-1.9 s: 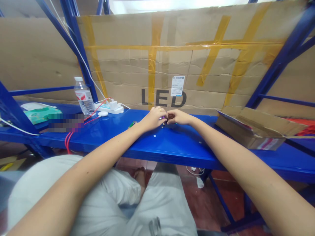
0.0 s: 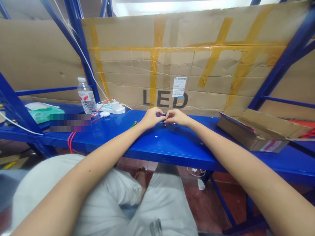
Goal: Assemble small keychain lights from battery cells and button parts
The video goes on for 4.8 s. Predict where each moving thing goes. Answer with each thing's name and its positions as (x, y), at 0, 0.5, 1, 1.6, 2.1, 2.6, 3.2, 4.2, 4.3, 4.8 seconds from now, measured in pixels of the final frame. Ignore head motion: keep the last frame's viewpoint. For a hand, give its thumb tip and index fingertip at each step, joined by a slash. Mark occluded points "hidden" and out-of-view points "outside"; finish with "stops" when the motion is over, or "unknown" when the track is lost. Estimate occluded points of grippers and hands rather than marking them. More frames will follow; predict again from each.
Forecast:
dark metal keychain light: (163, 116) (149, 106) (155, 111) (162, 115) (163, 117) stops
left hand: (166, 118)/(164, 116) (151, 108)/(152, 106) (158, 113)/(159, 111) (161, 116)/(164, 117) (161, 116)/(161, 120) (163, 115)/(163, 119) stops
right hand: (164, 122)/(167, 120) (159, 122)/(153, 125) (166, 113)/(163, 116) (166, 115)/(164, 117) (166, 117)/(166, 120) (167, 117)/(169, 121) (166, 116)/(169, 120) stops

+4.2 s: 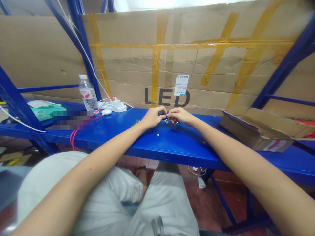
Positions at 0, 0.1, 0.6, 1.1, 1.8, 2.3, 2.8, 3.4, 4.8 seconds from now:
right hand: (168, 117)/(170, 119) (168, 116)/(170, 119) (167, 117)/(171, 120) (168, 116)/(171, 118) (169, 117)/(171, 121) (168, 118)/(173, 123) (167, 117)/(171, 121) (167, 116)/(172, 118) (181, 114)/(181, 114)

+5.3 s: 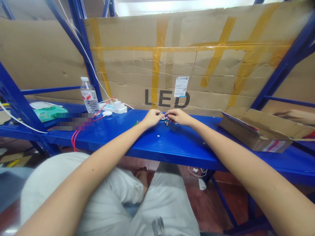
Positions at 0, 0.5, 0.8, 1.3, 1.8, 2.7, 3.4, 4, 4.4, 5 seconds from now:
left hand: (164, 115)/(160, 120) (162, 113)/(161, 119) (163, 114)/(161, 119) (163, 114)/(161, 120) (160, 114)/(162, 113) (161, 115)/(163, 114) (164, 117)/(167, 113) (160, 104)/(163, 107) (148, 96)/(163, 104) (149, 96)/(163, 105)

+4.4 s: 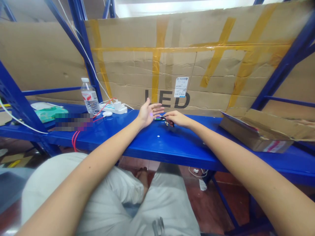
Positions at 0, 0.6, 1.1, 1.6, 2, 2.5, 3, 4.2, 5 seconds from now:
left hand: (149, 96)/(163, 104) (150, 97)/(164, 105) (149, 97)/(164, 105) (149, 96)/(164, 105) (150, 96)/(164, 105) (149, 96)/(164, 105) (149, 96)/(164, 105) (159, 114)/(160, 114) (153, 114)/(157, 114)
right hand: (166, 119)/(165, 122) (166, 119)/(163, 122) (166, 119)/(161, 121) (166, 118)/(163, 122) (166, 118)/(163, 122) (165, 117)/(161, 119) (166, 117)/(161, 119) (170, 118)/(167, 114) (170, 115)/(167, 116)

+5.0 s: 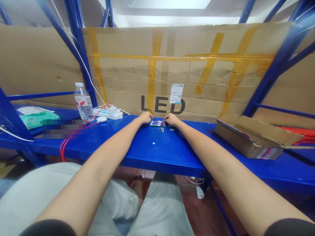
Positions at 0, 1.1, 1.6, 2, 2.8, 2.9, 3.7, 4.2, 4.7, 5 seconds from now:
silver keychain light tube: hidden (136, 130) (136, 130) (136, 130) (141, 127) (145, 122) (154, 115) (154, 116) (154, 117) (157, 120)
small end cap with key clasp: hidden (163, 129) (163, 129) (163, 129) (163, 129) (163, 129) (163, 129) (163, 129) (163, 129) (162, 119)
left hand: (149, 120)/(153, 120) (133, 136)/(142, 128) (132, 127)/(141, 125) (137, 127)/(142, 125) (140, 129)/(141, 126) (145, 124)/(146, 123) (155, 119)/(156, 118) (154, 120)/(156, 119) (154, 120)/(157, 120) (156, 121)/(159, 120)
right hand: (166, 121)/(163, 121) (172, 124)/(169, 123) (171, 125)/(169, 124) (171, 125)/(169, 125) (171, 121)/(168, 122) (171, 120)/(168, 121) (165, 132)/(161, 133) (164, 132)/(161, 134) (164, 133)/(161, 134) (162, 120)/(160, 120)

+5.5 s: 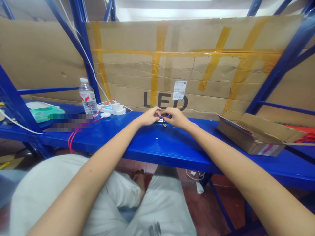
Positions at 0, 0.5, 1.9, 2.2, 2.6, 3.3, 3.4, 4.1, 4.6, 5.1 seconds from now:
silver keychain light tube: (159, 115) (159, 115) (156, 123) (156, 123) (158, 124) (162, 117) (162, 117) hidden hidden hidden
small end cap with key clasp: (163, 116) (164, 118) (164, 122) (164, 122) (164, 122) (166, 119) (166, 119) (162, 120) (170, 117) (169, 117)
left hand: (159, 119)/(163, 113) (156, 120)/(161, 113) (153, 129)/(156, 129) (154, 129)/(155, 130) (155, 129)/(157, 130) (164, 118)/(166, 119) (164, 118)/(166, 118) (146, 118)/(150, 119) (163, 128)/(166, 128) (162, 129)/(163, 130)
right hand: (164, 118)/(161, 117) (162, 120)/(160, 119) (165, 123)/(162, 123) (165, 123)/(162, 122) (166, 123)/(163, 123) (164, 121)/(163, 119) (165, 121)/(164, 118) (162, 123)/(163, 119) (169, 119)/(170, 116) (168, 121)/(168, 118)

